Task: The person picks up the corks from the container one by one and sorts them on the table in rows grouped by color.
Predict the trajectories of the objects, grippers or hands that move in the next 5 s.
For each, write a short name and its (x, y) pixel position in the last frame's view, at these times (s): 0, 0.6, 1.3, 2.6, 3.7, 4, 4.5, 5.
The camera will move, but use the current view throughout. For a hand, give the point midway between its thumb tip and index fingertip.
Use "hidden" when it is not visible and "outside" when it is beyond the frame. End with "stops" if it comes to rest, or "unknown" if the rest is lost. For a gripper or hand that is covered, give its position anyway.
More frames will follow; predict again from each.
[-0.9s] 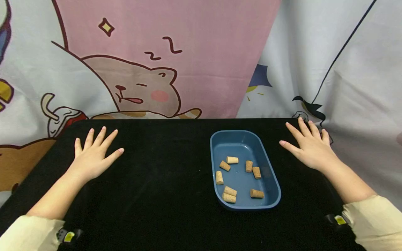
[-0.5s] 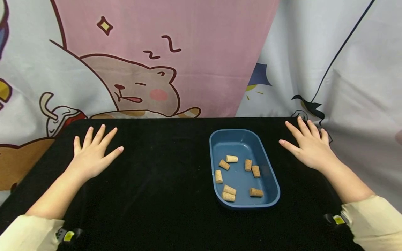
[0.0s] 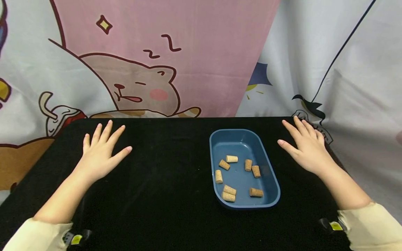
light beige cork: (232, 159) (232, 159) (232, 159) (232, 159) (232, 159) (232, 159) (234, 156) (234, 145)
left hand: (131, 137) (165, 140) (199, 146) (238, 148) (239, 156) (238, 158) (239, 156) (238, 146)
right hand: (287, 130) (280, 139) (273, 151) stops

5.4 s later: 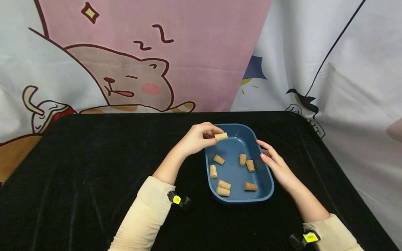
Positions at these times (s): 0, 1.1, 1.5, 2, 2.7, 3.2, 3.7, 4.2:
light beige cork: (221, 137) (194, 133) (188, 139) (187, 146) stops
left hand: (224, 136) (196, 131) (191, 135) (192, 142) (191, 143) (191, 142) (197, 135) (218, 152)

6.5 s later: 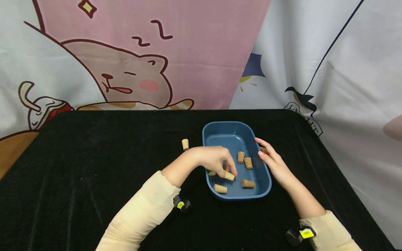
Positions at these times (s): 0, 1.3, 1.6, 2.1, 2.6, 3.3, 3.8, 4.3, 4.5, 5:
light beige cork: (229, 176) (213, 138) (198, 130) (184, 130) (176, 140) (175, 144) stops
left hand: (236, 177) (215, 137) (201, 129) (187, 127) (183, 135) (182, 140) (182, 141) (182, 136) (185, 131) (198, 129)

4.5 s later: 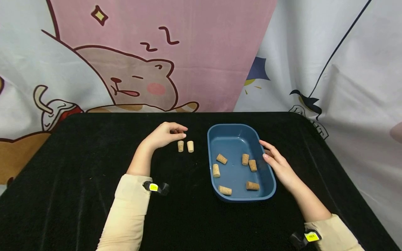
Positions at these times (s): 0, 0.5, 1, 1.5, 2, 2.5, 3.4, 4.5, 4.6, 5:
light beige cork: (225, 190) (225, 190) (225, 190) (225, 190) (225, 190) (226, 191) (227, 189) (232, 170) (229, 166) (215, 148)
left hand: (190, 133) (203, 131) (227, 157) (234, 178) (233, 186) (233, 190) (233, 189) (236, 172) (234, 166) (219, 144)

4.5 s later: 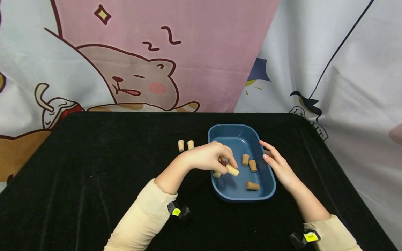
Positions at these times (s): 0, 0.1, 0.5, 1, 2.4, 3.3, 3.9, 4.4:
light beige cork: (232, 170) (230, 166) (216, 148) (194, 134) (172, 143) stops
left hand: (236, 172) (234, 166) (220, 144) (199, 130) (177, 139) (176, 139) (194, 132) (218, 147)

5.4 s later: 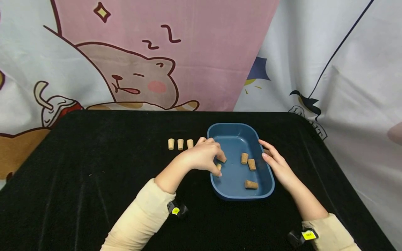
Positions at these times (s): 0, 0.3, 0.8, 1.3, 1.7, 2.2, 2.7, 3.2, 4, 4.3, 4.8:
light beige cork: (218, 169) (219, 168) (220, 168) (221, 168) (222, 167) (222, 158) (219, 145) (201, 133) (165, 138) (162, 138) (160, 142)
left hand: (228, 169) (228, 170) (225, 170) (225, 172) (227, 170) (229, 160) (226, 145) (207, 134) (170, 138) (167, 138) (164, 142)

